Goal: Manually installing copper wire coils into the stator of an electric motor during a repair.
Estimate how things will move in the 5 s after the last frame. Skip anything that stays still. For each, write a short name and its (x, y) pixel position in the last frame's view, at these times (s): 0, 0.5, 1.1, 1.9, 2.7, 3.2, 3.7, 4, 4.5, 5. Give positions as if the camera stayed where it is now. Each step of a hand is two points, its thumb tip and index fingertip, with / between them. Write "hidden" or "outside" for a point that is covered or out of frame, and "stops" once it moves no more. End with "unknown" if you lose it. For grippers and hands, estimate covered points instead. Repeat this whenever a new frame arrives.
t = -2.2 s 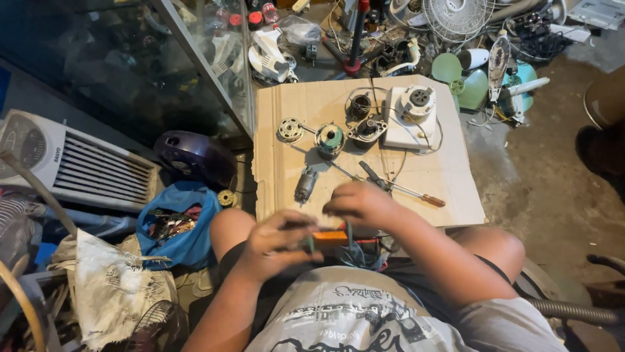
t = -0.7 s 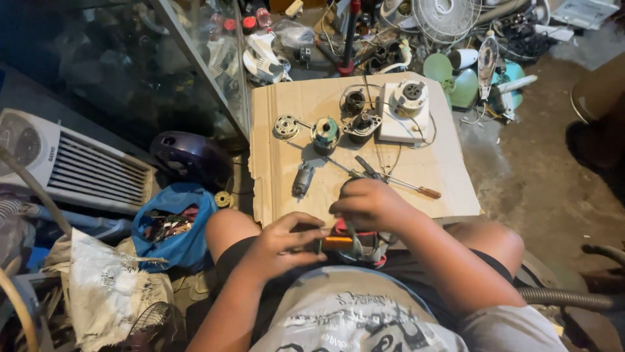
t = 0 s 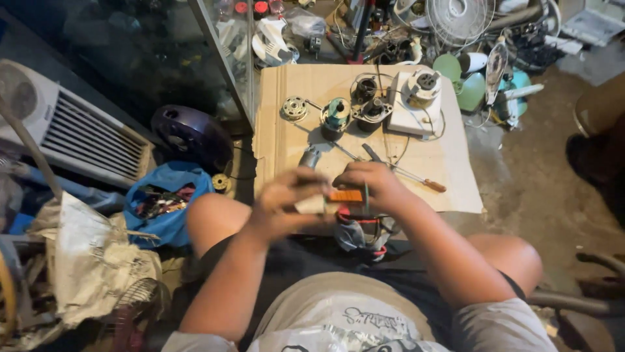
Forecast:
green spool of copper wire: (345, 196) (349, 165) (343, 170) (316, 138) (304, 159) (312, 168) (309, 161) (304, 159) (307, 162) (310, 167)
left hand: (332, 218)/(330, 190) (335, 178)/(338, 149) (331, 180)/(333, 155) (314, 154)/(309, 130) (287, 160)/(296, 157) (296, 162)/(302, 163) (296, 159)/(299, 160) (289, 160)/(294, 160) (290, 160)/(295, 162) (293, 161)/(297, 163)
right hand: (340, 189)/(338, 187) (355, 153)/(355, 147) (346, 146)/(345, 143) (325, 170)/(327, 166) (315, 176)/(314, 173) (317, 146)/(316, 144) (322, 173)/(321, 168) (314, 182)/(313, 177) (313, 161)/(313, 160) (324, 147)/(320, 142)

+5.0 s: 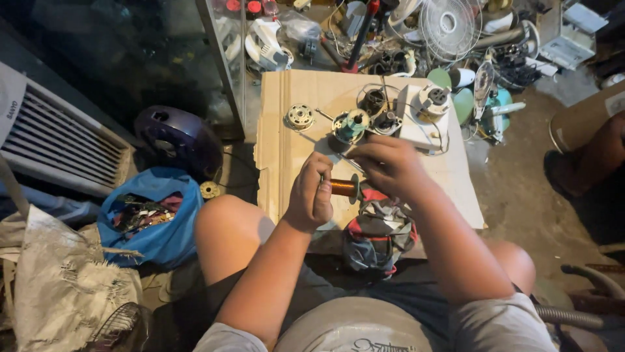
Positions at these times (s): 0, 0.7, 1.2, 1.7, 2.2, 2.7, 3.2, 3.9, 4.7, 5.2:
green spool of copper wire: (342, 188) (344, 188) (340, 181) (332, 176) (334, 174) (339, 171) (349, 183) (362, 190) (360, 199) (355, 179)
left hand: (325, 181)/(326, 183) (325, 179)/(330, 180) (328, 177)/(327, 179) (319, 178)/(319, 178) (323, 177)/(320, 178) (323, 173)/(326, 173) (337, 188)/(336, 181) (345, 195)/(348, 187) (353, 216)/(346, 193) (354, 204)/(350, 177)
right hand: (355, 165)/(351, 160) (354, 162)/(353, 157) (353, 186)/(351, 183) (343, 211)/(342, 202) (339, 210)/(339, 202) (343, 193)/(343, 192) (350, 179)/(347, 177) (365, 168)/(362, 167) (365, 171)/(358, 176) (363, 198)/(367, 191)

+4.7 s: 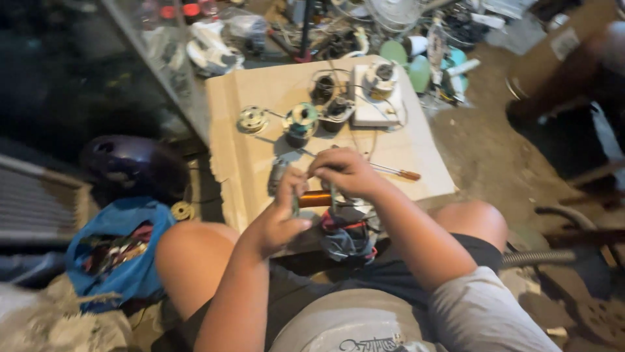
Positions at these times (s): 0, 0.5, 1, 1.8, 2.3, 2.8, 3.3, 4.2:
green spool of copper wire: (314, 198) (308, 178) (300, 173) (308, 185) (293, 174) (294, 192) (300, 202) (291, 189)
left hand: (310, 218)/(300, 194) (311, 204)/(302, 177) (306, 197)/(285, 168) (305, 204)/(296, 179) (295, 193)/(282, 170) (286, 197)/(285, 187) (279, 203)/(286, 201) (279, 192)/(280, 189)
right hand: (315, 168)/(310, 174) (316, 197)/(319, 189) (312, 193)/(312, 195) (316, 211)/(316, 198) (305, 217)/(309, 211) (301, 200)/(299, 192) (304, 179)/(299, 178) (301, 220)/(300, 212)

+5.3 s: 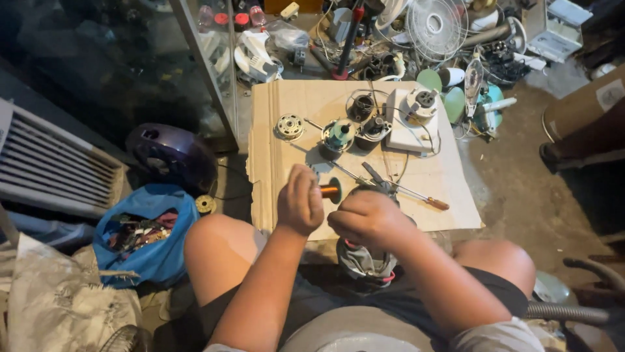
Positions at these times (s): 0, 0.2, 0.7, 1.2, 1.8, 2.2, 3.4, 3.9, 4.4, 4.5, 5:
green spool of copper wire: (326, 191) (338, 212) (345, 216) (334, 202) (341, 213) (317, 188) (326, 195) (320, 193) (319, 194) (318, 188) (310, 198)
left hand: (314, 187)/(316, 187) (322, 200)/(326, 205) (329, 203)/(332, 205) (322, 192)/(325, 195) (328, 203)/(331, 200) (302, 185)/(305, 187) (313, 190)/(315, 192) (305, 190)/(307, 192) (300, 191)/(305, 197) (305, 183)/(306, 187) (292, 199)/(303, 199)
right hand: (332, 226)/(332, 217) (346, 191)/(344, 185) (345, 195)/(344, 189) (343, 201)/(342, 197) (339, 201)/(340, 193) (326, 228)/(325, 219) (331, 231)/(333, 224) (325, 237)/(335, 233) (323, 231)/(329, 230) (324, 238)/(335, 235) (325, 225)/(327, 223)

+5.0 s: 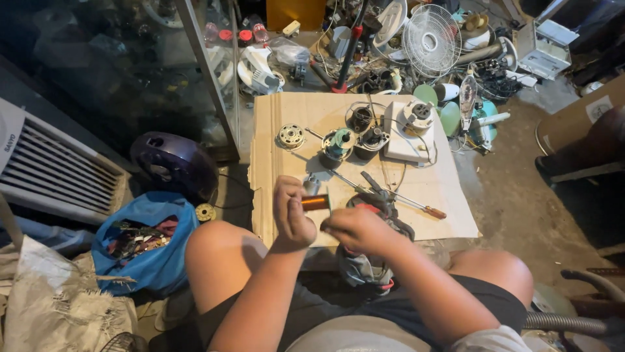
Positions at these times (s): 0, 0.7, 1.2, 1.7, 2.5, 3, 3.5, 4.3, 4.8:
green spool of copper wire: (313, 202) (317, 194) (316, 200) (313, 200) (330, 207) (328, 200) (324, 195) (333, 210) (335, 200)
left hand: (296, 203)/(307, 204) (305, 188)/(306, 191) (299, 194)/(304, 200) (290, 195)/(302, 202) (320, 197)/(319, 198) (317, 188)/(318, 193) (309, 187)/(312, 189) (316, 195)/(322, 206) (319, 187)/(323, 196)
right hand: (327, 231)/(329, 229) (327, 233)/(326, 230) (326, 238)/(325, 233) (328, 228)/(328, 226) (339, 216)/(339, 212) (335, 224)/(334, 218) (334, 225)/(334, 223) (341, 191)/(336, 188) (338, 188)/(336, 185)

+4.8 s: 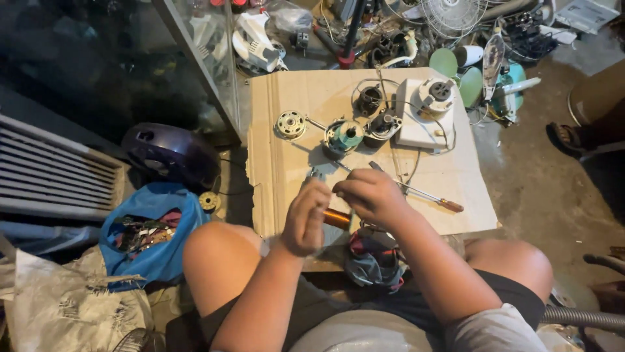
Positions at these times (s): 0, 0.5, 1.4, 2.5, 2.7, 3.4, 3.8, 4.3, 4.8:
green spool of copper wire: (336, 218) (333, 210) (308, 181) (302, 195) (302, 195) (302, 197) (323, 203) (347, 225) (341, 188)
motor stator topped with a green spool: (343, 138) (343, 138) (343, 138) (342, 144) (344, 152) (347, 163) stops
left hand: (316, 206)/(323, 211) (318, 195)/(321, 204) (326, 187)/(294, 180) (324, 201)/(284, 192) (323, 200)/(285, 193) (328, 202)/(286, 197) (338, 201)/(309, 207) (335, 221)/(339, 212) (339, 212)/(331, 189)
right hand: (341, 197)/(338, 192) (341, 193)/(341, 187) (334, 200)/(335, 196) (328, 157)/(345, 140) (327, 162)/(345, 146) (358, 191)/(373, 165) (332, 230)/(333, 210) (362, 219)/(357, 211) (351, 213)/(352, 212)

